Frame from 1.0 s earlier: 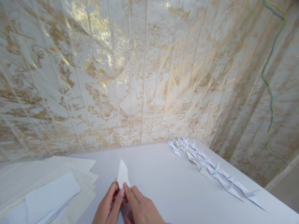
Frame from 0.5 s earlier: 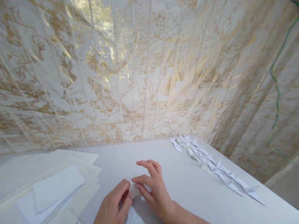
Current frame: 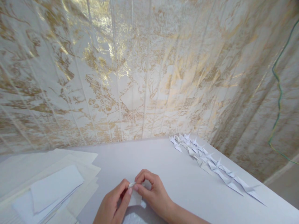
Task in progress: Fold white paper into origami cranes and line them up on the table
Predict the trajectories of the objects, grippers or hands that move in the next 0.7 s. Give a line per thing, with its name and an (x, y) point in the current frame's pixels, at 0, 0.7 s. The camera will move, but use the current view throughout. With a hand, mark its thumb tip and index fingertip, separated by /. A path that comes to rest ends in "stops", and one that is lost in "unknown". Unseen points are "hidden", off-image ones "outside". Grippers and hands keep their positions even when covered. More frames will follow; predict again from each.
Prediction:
right hand: (132, 185)/(137, 191) (133, 189)/(132, 181)

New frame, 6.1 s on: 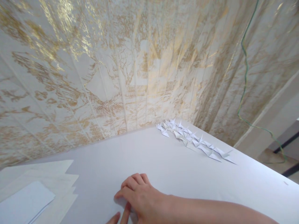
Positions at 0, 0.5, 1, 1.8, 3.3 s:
partly folded white origami paper: (125, 204) (128, 195) (123, 208) (120, 218) (119, 219)
right hand: outside/(115, 198) (130, 215)/(121, 181) (132, 197)/(127, 190) outside/(116, 216) outside

